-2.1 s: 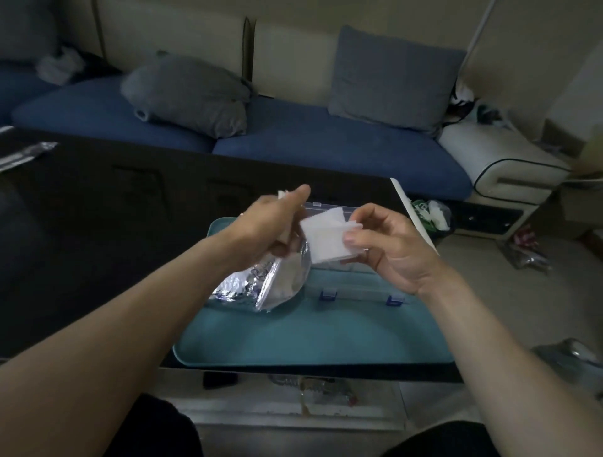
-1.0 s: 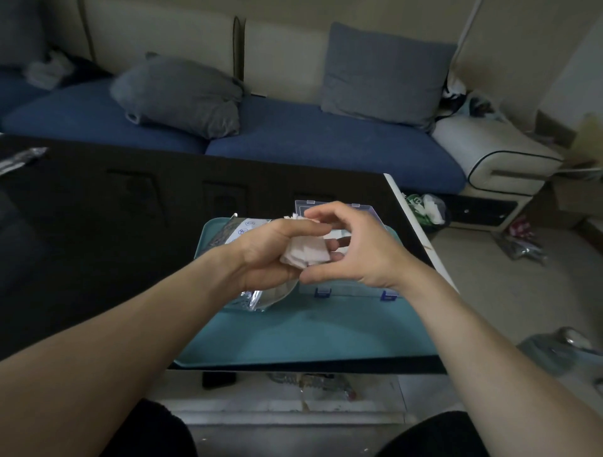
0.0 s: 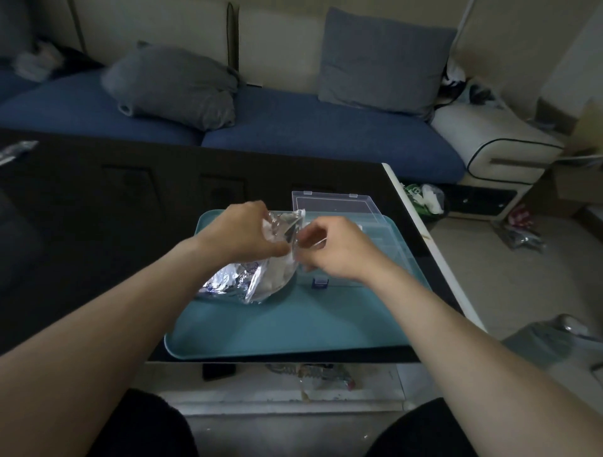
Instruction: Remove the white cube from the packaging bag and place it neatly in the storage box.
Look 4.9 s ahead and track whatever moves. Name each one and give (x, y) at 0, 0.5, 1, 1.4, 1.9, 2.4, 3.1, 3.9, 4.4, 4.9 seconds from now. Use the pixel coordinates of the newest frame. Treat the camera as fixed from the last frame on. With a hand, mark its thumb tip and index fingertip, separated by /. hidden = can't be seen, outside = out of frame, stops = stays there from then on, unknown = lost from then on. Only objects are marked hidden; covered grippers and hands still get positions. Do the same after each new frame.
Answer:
stack of white square pads: (269, 228) (283, 219) (298, 208) (311, 200) (304, 207) (318, 235) (325, 238) (330, 224) (313, 235) (335, 226)
silver foil packaging bag: (253, 267) (235, 268) (231, 266) (234, 254) stops
left hand: (284, 241)/(266, 226) (244, 230)/(252, 234) (239, 228)/(239, 226) (282, 184)/(277, 196) (301, 203)/(292, 196) (308, 194)/(308, 226) (309, 223)/(306, 224) (315, 218)/(317, 215) (327, 212)/(344, 227) (313, 197)/(336, 234)
right hand: (293, 256)/(297, 241) (243, 283)/(257, 253) (275, 231)/(275, 230) (331, 197)/(334, 193) (307, 206)/(321, 193) (326, 241)/(318, 234) (333, 234)/(334, 216) (348, 217)/(347, 204) (326, 215)/(316, 214) (345, 213)/(339, 202)

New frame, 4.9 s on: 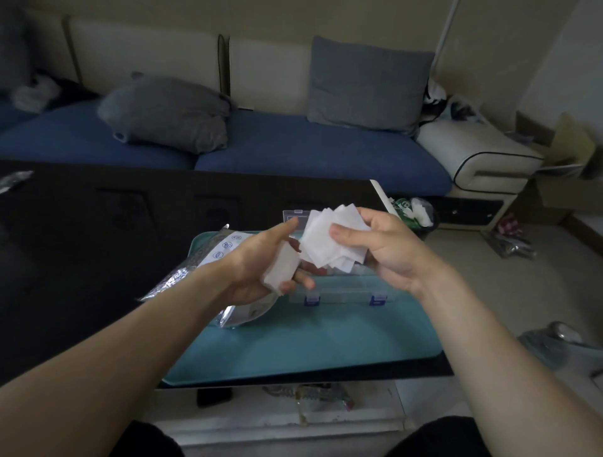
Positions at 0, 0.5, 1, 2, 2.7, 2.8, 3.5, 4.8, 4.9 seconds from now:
stack of white square pads: (322, 245) (315, 256) (315, 254) (331, 236) (326, 254) (328, 255) (320, 270) (336, 257) (339, 257)
left hand: (300, 219)/(324, 252) (306, 231)/(322, 251) (314, 219)/(336, 240) (304, 244)/(303, 244) (330, 248)/(329, 250) (333, 254)/(335, 251) (330, 247)/(342, 259) (320, 276)/(322, 266) (313, 257)/(317, 259)
right hand: (330, 233)/(325, 222) (318, 252)/(321, 235) (321, 246)/(321, 229) (353, 219)/(348, 212) (333, 238)/(335, 232) (328, 241)/(338, 233) (325, 241)/(322, 241) (347, 227)/(345, 230) (346, 233)/(343, 235)

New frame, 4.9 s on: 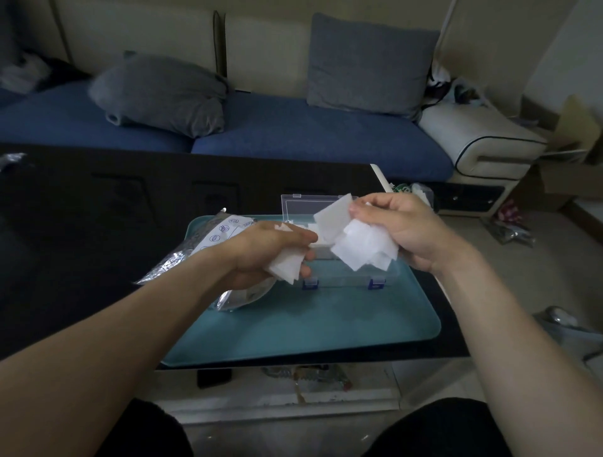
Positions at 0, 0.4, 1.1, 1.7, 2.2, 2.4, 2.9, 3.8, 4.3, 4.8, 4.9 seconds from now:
stack of white square pads: (337, 240) (329, 259) (329, 245) (329, 233) (326, 232) (324, 230) (319, 228) (322, 223) (320, 223) (325, 224) (318, 233)
left hand: (312, 239)/(316, 242) (319, 214)/(330, 235) (330, 254)/(326, 249) (322, 238)/(320, 243) (328, 233)/(325, 238) (319, 230)/(314, 234) (322, 236)/(313, 229) (312, 214)/(310, 217) (314, 214)/(312, 220) (297, 187)/(321, 219) (308, 190)/(340, 226)
right hand: (345, 215)/(342, 217) (312, 234)/(321, 227) (341, 204)/(334, 214) (334, 228)/(335, 219) (336, 217)/(331, 218) (339, 211)/(334, 214) (336, 203)/(333, 207) (338, 215)/(339, 212) (330, 215)/(332, 209) (336, 212)/(335, 205) (325, 226)/(324, 214)

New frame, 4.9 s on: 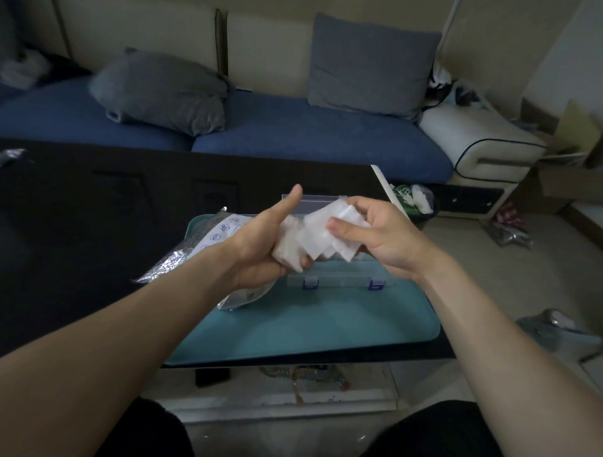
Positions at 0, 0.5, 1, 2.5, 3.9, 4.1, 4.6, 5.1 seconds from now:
stack of white square pads: (318, 234) (306, 235) (311, 237) (316, 243) (299, 246) (297, 247) (303, 241) (306, 254)
left hand: (310, 190)/(341, 227) (309, 203)/(328, 222) (313, 206)/(330, 224) (329, 209)/(353, 220) (312, 196)/(337, 229) (314, 200)/(329, 227) (298, 184)/(330, 226) (332, 254)/(334, 251)
right hand: (326, 226)/(325, 214) (325, 230)/(331, 218) (331, 234)/(323, 223) (301, 272)/(307, 194) (288, 280)/(290, 220) (297, 265)/(305, 214) (292, 276)/(305, 220) (297, 286)/(312, 238)

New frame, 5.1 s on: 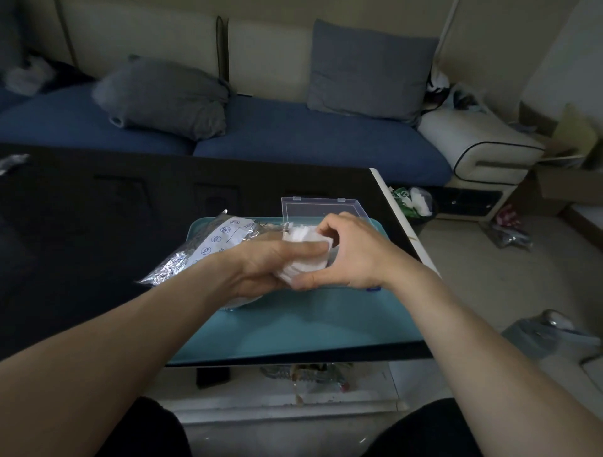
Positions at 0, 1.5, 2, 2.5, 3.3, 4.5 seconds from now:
stack of white square pads: (305, 254) (311, 245) (309, 247) (303, 250) (295, 246) (298, 249)
left hand: (330, 254)/(333, 252) (305, 213)/(324, 234) (315, 221)/(317, 232) (318, 219)/(328, 240) (303, 196)/(312, 218) (303, 214)/(309, 228)
right hand: (296, 286)/(311, 240) (331, 237)/(323, 223) (344, 244)/(328, 239) (321, 239)/(320, 242) (316, 213)/(325, 230) (339, 217)/(340, 214)

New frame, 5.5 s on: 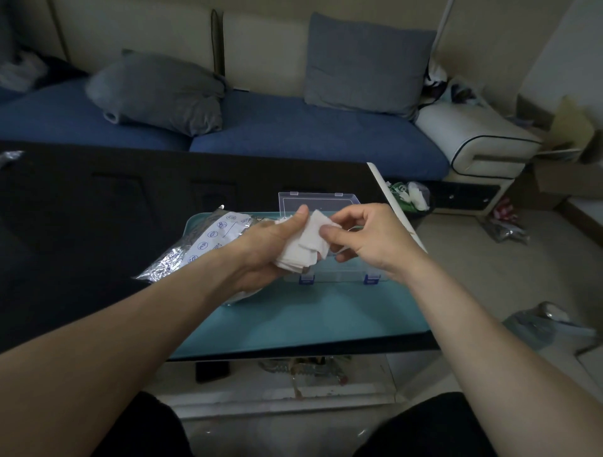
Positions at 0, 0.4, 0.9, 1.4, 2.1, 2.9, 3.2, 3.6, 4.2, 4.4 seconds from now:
stack of white square pads: (303, 243) (304, 240) (297, 241) (304, 251) (305, 242) (311, 234) (326, 242) (368, 215) (359, 229) (355, 230)
left hand: (309, 209)/(326, 229) (311, 209)/(326, 219) (317, 203)/(331, 221) (309, 191)/(348, 249) (327, 218)/(336, 229) (325, 246)/(318, 255) (336, 254)/(327, 256) (329, 250)/(326, 231) (343, 255)/(335, 240) (343, 254)/(335, 240)
right hand: (322, 230)/(324, 226) (332, 223)/(326, 221) (332, 219)/(330, 216) (302, 246)/(315, 239) (283, 276)/(292, 218) (296, 280)/(306, 228) (333, 225)/(324, 229) (376, 204)/(376, 202) (353, 221)/(368, 214) (362, 220)/(369, 215)

